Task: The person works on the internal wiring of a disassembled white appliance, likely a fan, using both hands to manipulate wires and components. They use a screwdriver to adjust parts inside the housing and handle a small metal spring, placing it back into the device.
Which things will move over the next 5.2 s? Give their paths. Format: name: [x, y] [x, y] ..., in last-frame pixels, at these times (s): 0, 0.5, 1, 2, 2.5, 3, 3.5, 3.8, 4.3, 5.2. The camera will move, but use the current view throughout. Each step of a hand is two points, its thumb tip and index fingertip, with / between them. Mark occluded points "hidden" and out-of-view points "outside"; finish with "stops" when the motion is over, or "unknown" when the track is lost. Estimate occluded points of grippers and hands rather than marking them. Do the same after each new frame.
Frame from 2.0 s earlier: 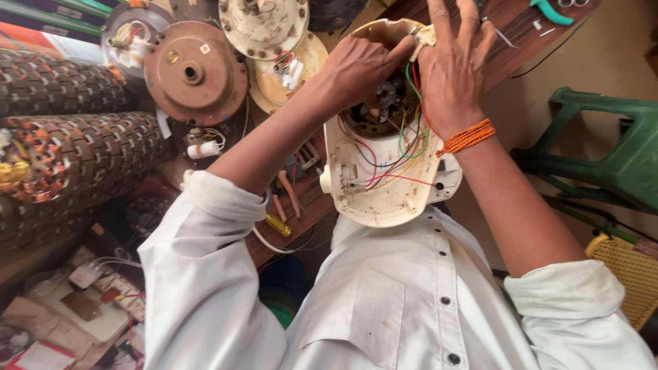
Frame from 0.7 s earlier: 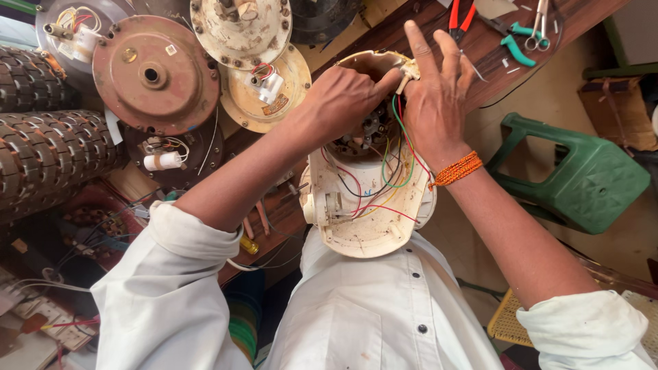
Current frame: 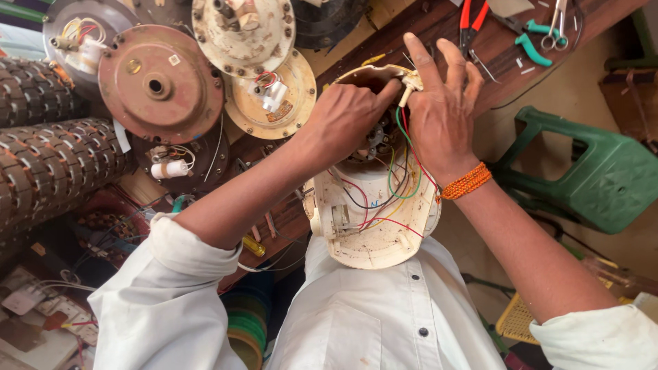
white appliance housing with motor and wires: [375, 172] [373, 171] [373, 170] [375, 173] [375, 171] [381, 168] [392, 163] [381, 165] stops
white vented base cover: [372, 206] [372, 206] [372, 206] [372, 206] [372, 206] [372, 206] [372, 206] [372, 206] [442, 177] [450, 155]
left hand: [366, 129]/[387, 81] [363, 116]/[381, 79] [362, 137]/[372, 98] [360, 143]/[364, 107] [357, 150]/[358, 120] [363, 119]/[365, 121] [365, 120]/[371, 116] [360, 124]/[365, 111] [356, 133]/[355, 108] [356, 126]/[356, 109]
right hand: [418, 92]/[410, 49] [411, 91]/[408, 40] [413, 89]/[412, 39] [416, 92]/[411, 45] [408, 89]/[405, 61] [418, 142]/[412, 124] [437, 89]/[431, 78] [410, 108]/[402, 96] [395, 89]/[401, 112] [392, 105]/[394, 109]

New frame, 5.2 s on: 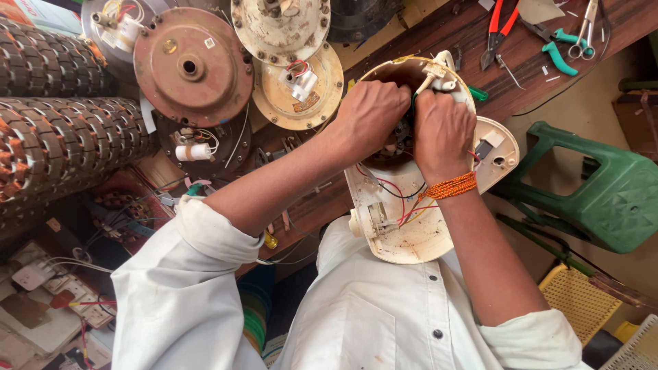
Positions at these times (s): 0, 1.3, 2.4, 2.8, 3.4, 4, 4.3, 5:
left hand: [387, 122]/[390, 105] [391, 133]/[398, 93] [389, 129]/[397, 83] [386, 117]/[401, 75] [384, 120]/[391, 95] [385, 131]/[404, 79] [386, 117]/[408, 70] [384, 118]/[411, 64]
right hand: [427, 102]/[429, 107] [427, 105]/[425, 116] [416, 89]/[419, 104] [414, 87]/[416, 105] [419, 101]/[419, 111] stops

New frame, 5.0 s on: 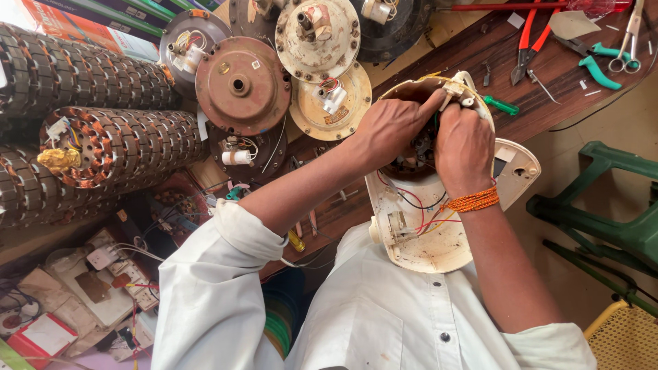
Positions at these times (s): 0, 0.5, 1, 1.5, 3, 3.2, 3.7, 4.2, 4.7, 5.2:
white appliance housing with motor and wires: [429, 175] [430, 175] [424, 176] [426, 178] [428, 169] [423, 169] [449, 162] stops
left hand: [413, 134]/[439, 84] [411, 147]/[435, 98] [409, 149]/[428, 98] [413, 121]/[425, 96] [407, 107]/[414, 92] [397, 112]/[406, 93] [427, 114]/[431, 97] [433, 111]/[436, 92] [425, 104]/[432, 91] [426, 104]/[430, 92]
right hand: [449, 117]/[450, 122] [452, 130]/[456, 129] [447, 120]/[450, 123] [454, 127]/[459, 124] [458, 123]/[464, 117] [448, 125]/[451, 118] [474, 126]/[471, 121] [480, 125]/[475, 120] [471, 121]/[469, 116] [476, 116]/[474, 113]

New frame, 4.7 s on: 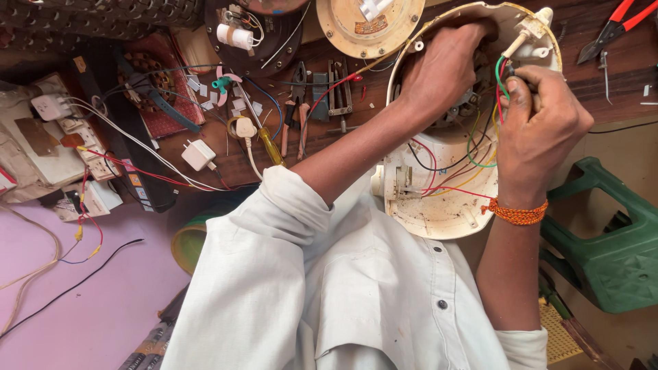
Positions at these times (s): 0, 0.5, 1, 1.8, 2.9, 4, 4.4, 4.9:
white appliance housing with motor and wires: [463, 123] [463, 122] [471, 119] [468, 120] [446, 116] [431, 117] [428, 119] [426, 121]
left hand: [466, 49]/[480, 36] [467, 50]/[478, 36] [480, 51]/[490, 37] [480, 46]/[491, 31] [450, 35]/[478, 11] [441, 26]/[447, 9] [434, 28]/[441, 14] [421, 31]/[427, 7]
right hand: [518, 82]/[519, 74] [523, 79]/[524, 73] [529, 77]/[532, 72] [521, 68]/[519, 60] [550, 82]/[545, 73] [545, 84]/[527, 76] [544, 87]/[523, 77] [549, 94]/[518, 81]

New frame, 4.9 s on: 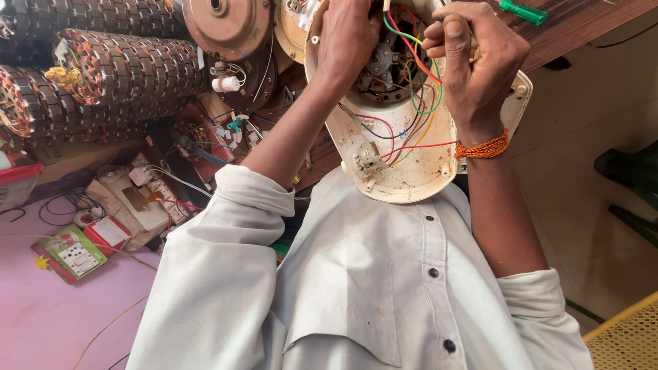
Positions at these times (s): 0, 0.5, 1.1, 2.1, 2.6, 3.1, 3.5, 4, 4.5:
white appliance housing with motor and wires: [391, 92] [393, 94] [390, 95] [390, 97] [391, 98] [391, 97] [390, 96] [398, 93] [429, 90]
right hand: [455, 16]/[437, 18] [455, 13]/[437, 14] [458, 12]/[442, 21] [458, 15]/[440, 23] [457, 14]/[441, 23] [457, 14]/[439, 22] [455, 14]/[438, 17] [422, 15]/[416, 3] [430, 5]/[438, 4]

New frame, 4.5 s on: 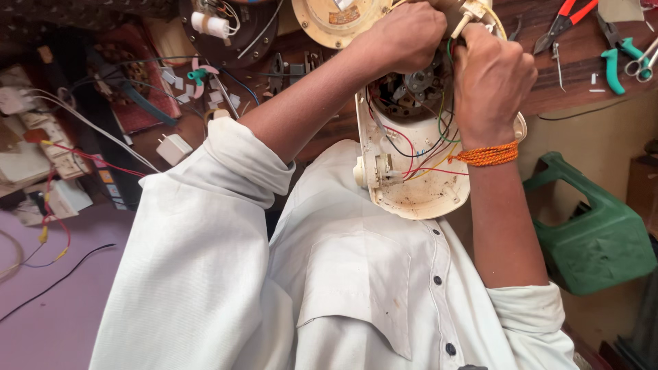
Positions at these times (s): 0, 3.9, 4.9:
white appliance housing with motor and wires: [424, 111] [420, 134] [428, 123]
right hand: [466, 41]/[470, 43] [469, 86]/[473, 77] [463, 67]/[470, 67]

